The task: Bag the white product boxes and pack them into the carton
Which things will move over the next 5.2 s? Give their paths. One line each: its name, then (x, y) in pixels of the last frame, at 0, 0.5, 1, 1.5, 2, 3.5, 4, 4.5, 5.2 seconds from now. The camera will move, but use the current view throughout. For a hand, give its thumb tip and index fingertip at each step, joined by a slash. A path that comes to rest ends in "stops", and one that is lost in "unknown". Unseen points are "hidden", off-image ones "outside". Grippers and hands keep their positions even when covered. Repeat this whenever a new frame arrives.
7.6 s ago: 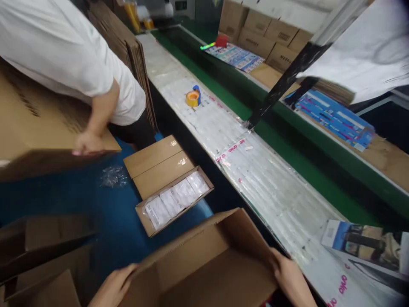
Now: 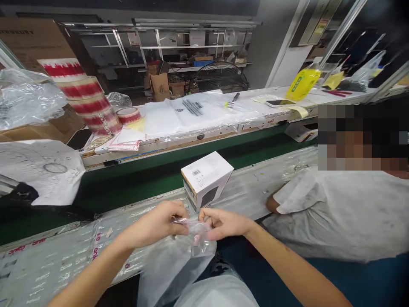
white speaker product box: (207, 181) (207, 181) (207, 181) (207, 181) (207, 181) (200, 189) (200, 194) (199, 202) (140, 225)
clear plastic bag with caution print: (179, 256) (184, 223) (191, 242) (193, 235) (203, 213) (203, 215) (197, 203) (188, 188) (127, 224)
left hand: (190, 232)/(183, 234) (185, 252)/(195, 241) (197, 278)/(207, 282) (203, 264)/(193, 268) (205, 234)/(214, 243) unknown
right hand: (202, 238)/(204, 228) (226, 217)/(227, 221) (227, 247)/(223, 251) (227, 220)/(221, 225) (236, 220)/(243, 221) (281, 124)/(293, 128) unknown

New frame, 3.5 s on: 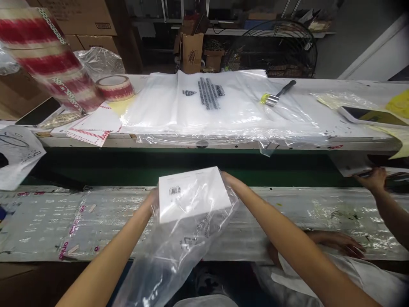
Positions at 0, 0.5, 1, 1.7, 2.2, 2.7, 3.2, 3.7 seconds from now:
open brown cardboard carton: (32, 288) (32, 288) (32, 288) (32, 288) outside outside outside outside
white speaker product box: (193, 198) (182, 207) (161, 226) (29, 278) hidden hidden hidden outside
clear plastic bag with caution print: (182, 235) (173, 228) (158, 219) (16, 285) hidden hidden hidden outside

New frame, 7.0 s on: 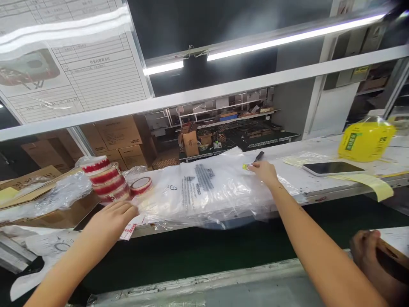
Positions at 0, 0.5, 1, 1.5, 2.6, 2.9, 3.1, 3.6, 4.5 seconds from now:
white speaker product box: (391, 254) (391, 254) (391, 254) (391, 254) (391, 254) (391, 254) (391, 254) (391, 254) outside
clear plastic bag with caution print: (195, 189) (155, 301) outside outside outside outside outside outside outside
right hand: (247, 167)/(249, 167) (237, 254)/(242, 248) outside outside outside outside outside (351, 255)/(353, 253) (252, 256)/(242, 278)

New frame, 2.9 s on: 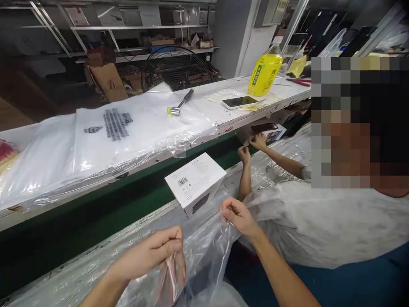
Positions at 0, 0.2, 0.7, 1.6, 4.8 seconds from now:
white speaker product box: (195, 183) (195, 183) (195, 183) (159, 253) hidden
clear plastic bag with caution print: (195, 260) (199, 260) (213, 229) (150, 256) hidden
left hand: (184, 249)/(176, 259) (169, 301)/(172, 300) (185, 222)/(195, 217) (100, 255)/(112, 248) unknown
right hand: (224, 210)/(225, 216) (232, 222)/(236, 225) (235, 167)/(236, 166) (169, 195)/(163, 213) unknown

